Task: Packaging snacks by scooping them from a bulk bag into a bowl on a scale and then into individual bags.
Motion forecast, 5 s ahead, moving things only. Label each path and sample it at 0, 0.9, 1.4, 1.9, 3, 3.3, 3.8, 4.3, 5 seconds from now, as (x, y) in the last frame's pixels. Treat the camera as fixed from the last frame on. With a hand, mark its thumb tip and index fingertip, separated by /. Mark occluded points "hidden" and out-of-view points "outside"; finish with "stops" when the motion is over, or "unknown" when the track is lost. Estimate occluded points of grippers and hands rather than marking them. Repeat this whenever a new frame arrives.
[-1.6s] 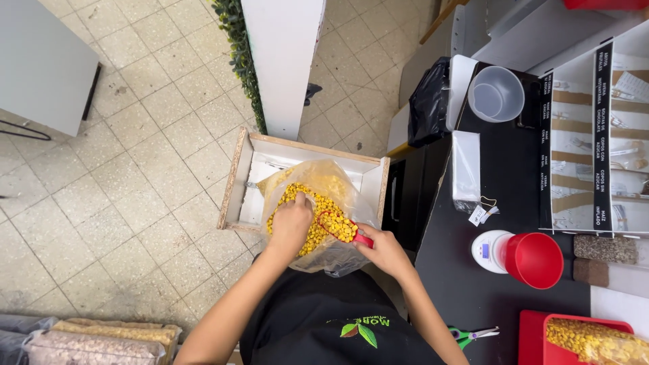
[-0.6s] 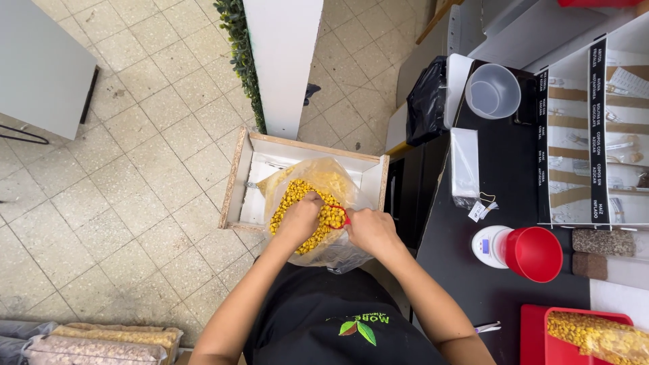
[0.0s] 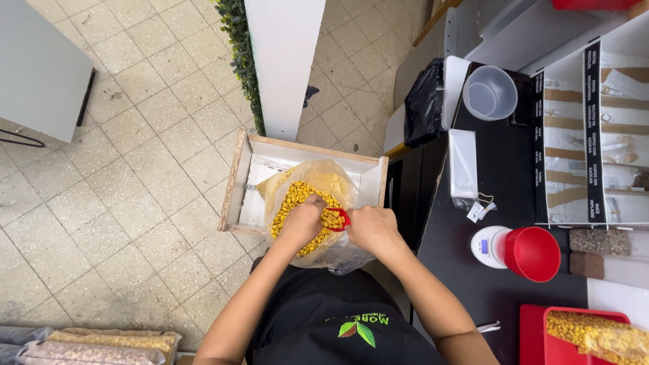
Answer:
red plastic scoop: (336, 219) (334, 213) (346, 230) (335, 180) (336, 229) (335, 222) stops
small clear bag of yellow snacks: (318, 211) (318, 212) (311, 212) (300, 218) (304, 209) (312, 214) (319, 216) stops
left hand: (313, 220)/(325, 207) (316, 221)/(324, 205) (304, 221)/(313, 209) (292, 223)/(295, 224) (294, 220)/(307, 205) (305, 222)/(317, 208) (316, 226)/(323, 212) (319, 228)/(326, 211) (319, 224)/(326, 207)
right hand: (349, 227)/(351, 221) (348, 219)/(355, 217) (362, 242)/(363, 233) (349, 186)/(342, 173) (351, 237)/(345, 223) (351, 231)/(345, 219) (349, 228)/(348, 219) (350, 223)/(350, 216) (352, 224)/(351, 214)

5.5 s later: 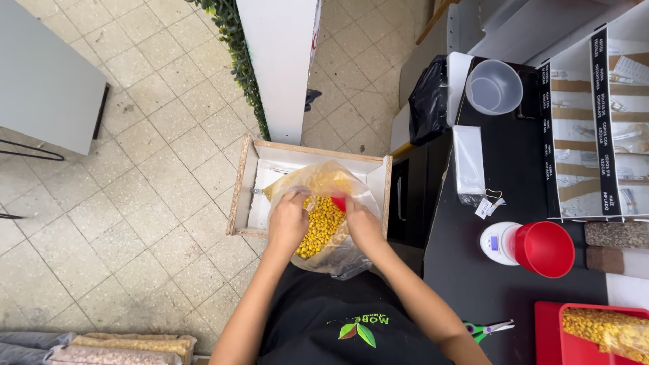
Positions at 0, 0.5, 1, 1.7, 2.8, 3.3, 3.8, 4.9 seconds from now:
red plastic scoop: (339, 203) (322, 213) (327, 226) (348, 217) (345, 212) (353, 221) (321, 231) (344, 210)
small clear bag of yellow snacks: (308, 203) (311, 197) (309, 197) (324, 209) (326, 211) (308, 205) (308, 202) (317, 206)
left hand: (302, 212)/(310, 196) (305, 206)/(315, 190) (303, 203)/(312, 186) (319, 218)/(330, 202) (321, 221)/(331, 204) (302, 212)/(312, 196) (306, 208)/(313, 190) (312, 216)/(321, 196)
right hand: (350, 215)/(347, 202) (329, 222)/(319, 211) (346, 234)/(336, 223) (374, 226)/(360, 213) (353, 219)/(355, 209) (367, 219)/(364, 213) (328, 227)/(326, 221) (377, 212)/(373, 205)

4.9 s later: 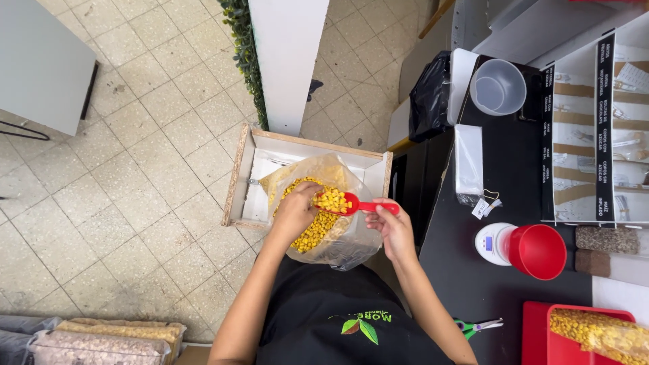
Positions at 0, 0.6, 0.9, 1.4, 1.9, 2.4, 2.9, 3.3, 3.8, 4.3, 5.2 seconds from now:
red plastic scoop: (345, 204) (340, 204) (340, 206) (344, 206) (367, 207) (328, 222) (320, 188) stops
small clear bag of yellow snacks: (317, 200) (323, 202) (326, 203) (324, 202) (324, 199) (322, 199) (324, 209) (327, 210) (330, 213) (332, 210) (336, 205)
left hand: (313, 210)/(322, 189) (318, 212)/(326, 192) (321, 213)/(327, 192) (319, 214)/(327, 192) (315, 212)/(325, 189) (317, 209)/(325, 188) (318, 213)/(328, 201) (316, 208)/(319, 195) (320, 205)/(325, 193) (341, 229)/(335, 185) (328, 234)/(340, 188)
right hand: (378, 207)/(375, 200) (349, 209)/(350, 204) (349, 210)/(350, 205) (350, 214)/(349, 209) (380, 221)/(382, 214) (331, 232)/(332, 212) (329, 203)/(333, 211) (335, 205)/(334, 214) (340, 206)/(340, 216) (360, 208)/(357, 217) (321, 231)/(333, 211)

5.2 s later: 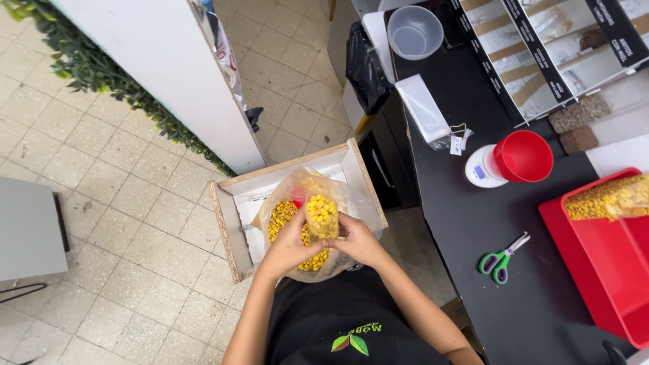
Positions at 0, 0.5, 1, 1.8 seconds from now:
small clear bag of yellow snacks: (321, 216) (328, 218) (316, 227) (305, 226)
left hand: (326, 246)/(317, 199) (305, 240)/(306, 227) (334, 250)/(318, 205) (324, 241)/(311, 200)
right hand: (321, 246)/(322, 222) (324, 243)/(327, 219) (318, 246)/(321, 223) (332, 235)/(331, 231)

